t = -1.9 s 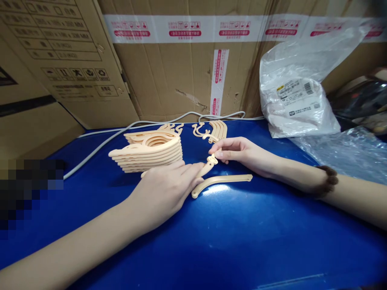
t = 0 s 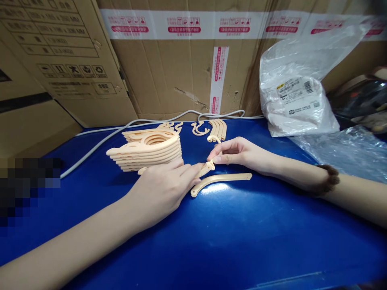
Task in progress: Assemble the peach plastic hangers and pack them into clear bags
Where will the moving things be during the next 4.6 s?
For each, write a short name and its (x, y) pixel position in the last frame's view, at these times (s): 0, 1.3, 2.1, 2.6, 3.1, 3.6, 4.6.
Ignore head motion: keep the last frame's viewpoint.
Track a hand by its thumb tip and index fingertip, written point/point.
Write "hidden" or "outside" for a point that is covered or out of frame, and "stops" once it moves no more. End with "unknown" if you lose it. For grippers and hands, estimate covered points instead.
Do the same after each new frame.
peach plastic hanger hook: (216, 146) (217, 146) (217, 146) (211, 142) (197, 147) (205, 144) (210, 150)
curved peach hanger arm: (181, 172) (181, 172) (180, 173) (190, 181) (183, 195) (181, 192) (181, 199)
curved peach hanger arm: (220, 177) (220, 177) (220, 177) (225, 178) (235, 173) (236, 176) (234, 180)
left hand: (202, 179)/(201, 168) (198, 177)/(196, 177) (199, 178)/(200, 175) (211, 176)/(210, 176) (217, 171)/(213, 175) (208, 164)/(214, 163) (212, 172)/(219, 175)
right hand: (212, 162)/(209, 163) (209, 161)/(212, 165) (208, 164)/(210, 169) (222, 183)/(216, 174) (230, 173)/(219, 179) (222, 182)/(225, 184) (223, 184)/(219, 181)

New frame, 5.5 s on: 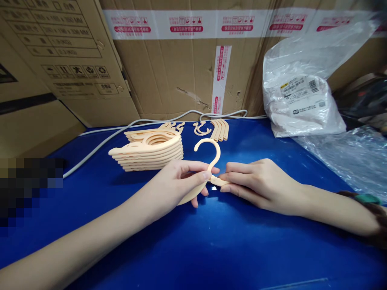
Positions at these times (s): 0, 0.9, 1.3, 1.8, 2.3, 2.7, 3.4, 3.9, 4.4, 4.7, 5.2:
peach plastic hanger hook: (215, 148) (217, 153) (217, 153) (218, 153) (219, 154) (220, 155) (221, 156) (220, 156) (219, 157) (216, 158) (224, 149)
curved peach hanger arm: (186, 197) (187, 193) (186, 193) (184, 194) (184, 195) (180, 196) (174, 189) (173, 188) (174, 189) (184, 191) (212, 194)
curved peach hanger arm: (238, 184) (238, 187) (237, 188) (238, 188) (238, 188) (238, 187) (233, 170) (229, 161) (225, 161) (222, 160) (231, 149)
left hand: (214, 174)/(222, 176) (214, 174)/(216, 193) (213, 175)/(216, 192) (215, 176)/(213, 197) (216, 177)/(210, 203) (216, 185)/(209, 203) (218, 187)/(208, 192) (216, 185)/(208, 189) (216, 192)/(211, 190) (218, 198)/(214, 190) (218, 200)/(220, 187)
right hand: (225, 189)/(223, 190) (225, 191)/(226, 193) (224, 192)/(230, 196) (225, 193)/(232, 198) (226, 192)/(228, 195) (226, 192)/(232, 197) (234, 171)/(232, 170) (232, 179)/(221, 174) (231, 183)/(218, 172) (233, 175)/(221, 175) (229, 164)/(235, 167)

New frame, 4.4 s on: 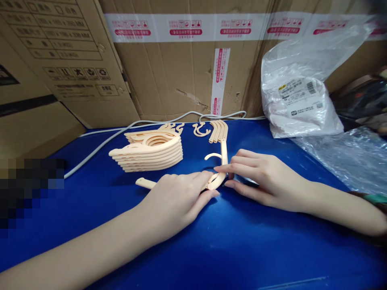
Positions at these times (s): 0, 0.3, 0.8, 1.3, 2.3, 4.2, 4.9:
peach plastic hanger hook: (218, 158) (215, 159) (223, 150) (223, 158) (224, 158) (222, 152) (232, 152)
curved peach hanger arm: (174, 189) (183, 191) (212, 194) (219, 193) (222, 181) (229, 173) (232, 178)
curved peach hanger arm: (224, 162) (221, 161) (229, 150) (227, 151) (227, 153) (225, 148) (234, 147)
left hand: (215, 192)/(210, 190) (217, 198)/(213, 190) (217, 200)/(219, 187) (217, 199)/(219, 188) (209, 182)/(210, 183) unknown
right hand: (230, 183)/(217, 172) (231, 176)/(220, 175) (228, 165)/(234, 167) (238, 163)/(234, 165) (240, 158)/(231, 163) (225, 177)/(226, 180) (229, 184)/(227, 185)

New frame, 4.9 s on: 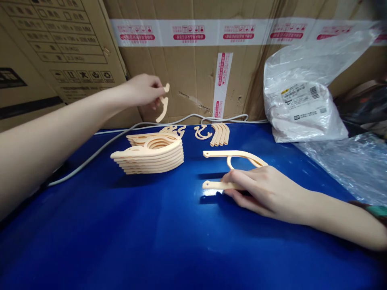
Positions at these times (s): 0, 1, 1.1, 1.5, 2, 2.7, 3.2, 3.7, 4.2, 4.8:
peach plastic hanger hook: (233, 159) (233, 159) (233, 159) (234, 158) (230, 159) (230, 159) (229, 161) (229, 161) (228, 164) (228, 167)
curved peach hanger arm: (233, 185) (234, 184) (234, 184) (236, 185) (234, 191) stops
curved peach hanger arm: (235, 153) (237, 152) (237, 152) (237, 151) (234, 153) (233, 153) (233, 155) (233, 155) (232, 159) (230, 163)
small notched peach hanger end piece: (164, 105) (193, 184) (192, 186) (194, 185) (196, 192) (194, 193) (197, 194) (197, 194) (198, 197) (200, 199)
left hand: (171, 93)/(164, 99) (201, 184)/(187, 202) (203, 184)/(187, 203) (204, 183)/(194, 196) (203, 193)/(195, 205) (202, 193)/(192, 207) (208, 200)/(191, 201) stops
right hand: (230, 191)/(227, 192) (233, 191)/(227, 191) (231, 191)/(226, 190) (228, 192)/(219, 186) (226, 197)/(220, 190) (225, 197)/(226, 195) (226, 198)/(226, 196) (225, 198)/(226, 195) (225, 200)/(229, 199) (225, 203)/(235, 206)

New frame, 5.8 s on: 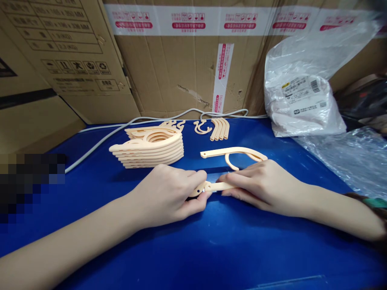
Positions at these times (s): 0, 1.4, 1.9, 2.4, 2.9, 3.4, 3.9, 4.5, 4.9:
peach plastic hanger hook: (230, 155) (230, 156) (230, 156) (230, 156) (224, 155) (222, 155) (224, 159) stops
curved peach hanger arm: (235, 185) (235, 186) (235, 186) (235, 185) (229, 177) (228, 175) (229, 181) (230, 187) (232, 194)
curved peach hanger arm: (233, 150) (233, 151) (233, 150) (233, 150) (228, 150) (226, 150) (228, 153) stops
small notched peach hanger end piece: (196, 192) (195, 193) (195, 193) (195, 194) (192, 186) (191, 185) (192, 189) (192, 195) (192, 190)
left hand: (205, 190)/(192, 196) (205, 191)/(193, 197) (204, 192)/(192, 199) (203, 191)/(191, 200) (200, 182)/(190, 190) (201, 181)/(188, 189) (205, 186)/(189, 192) (204, 193)/(189, 201) (200, 208)/(195, 211)
right hand: (227, 192)/(222, 189) (227, 191)/(221, 188) (227, 191)/(222, 188) (227, 191)/(220, 187) (232, 176)/(224, 169) (237, 161)/(232, 160) (234, 160)/(229, 164) stops

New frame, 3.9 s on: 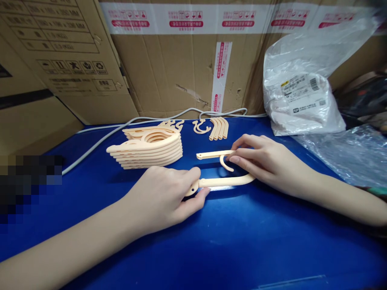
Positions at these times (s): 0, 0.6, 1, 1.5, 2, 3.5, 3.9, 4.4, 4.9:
peach plastic hanger hook: (223, 159) (222, 160) (222, 161) (222, 160) (223, 155) (224, 151) (222, 154) (220, 161) (217, 169)
curved peach hanger arm: (229, 181) (230, 188) (232, 195) (233, 199) (231, 197) (220, 189) (221, 189) stops
curved peach hanger arm: (227, 153) (227, 154) (227, 155) (229, 155) (232, 152) (232, 148) (232, 152) (229, 158) (226, 165)
small notched peach hanger end piece: (190, 190) (190, 196) (191, 192) (191, 186) (214, 180) (213, 179) (217, 182) (216, 184) (209, 177)
left hand: (204, 187)/(188, 193) (203, 194)/(188, 202) (199, 210)/(194, 213) (191, 207)/(203, 213) (194, 187)/(213, 202) (201, 191)/(204, 187) (201, 190)/(209, 185) (193, 186)/(207, 185) (195, 180)/(197, 185)
right hand: (234, 160)/(228, 164) (237, 161)/(226, 164) (236, 162)/(226, 165) (236, 161)/(227, 164) (235, 160)/(228, 160) (235, 158)/(232, 158) (234, 161)/(230, 160) (233, 167)/(227, 166) (230, 177)/(223, 174)

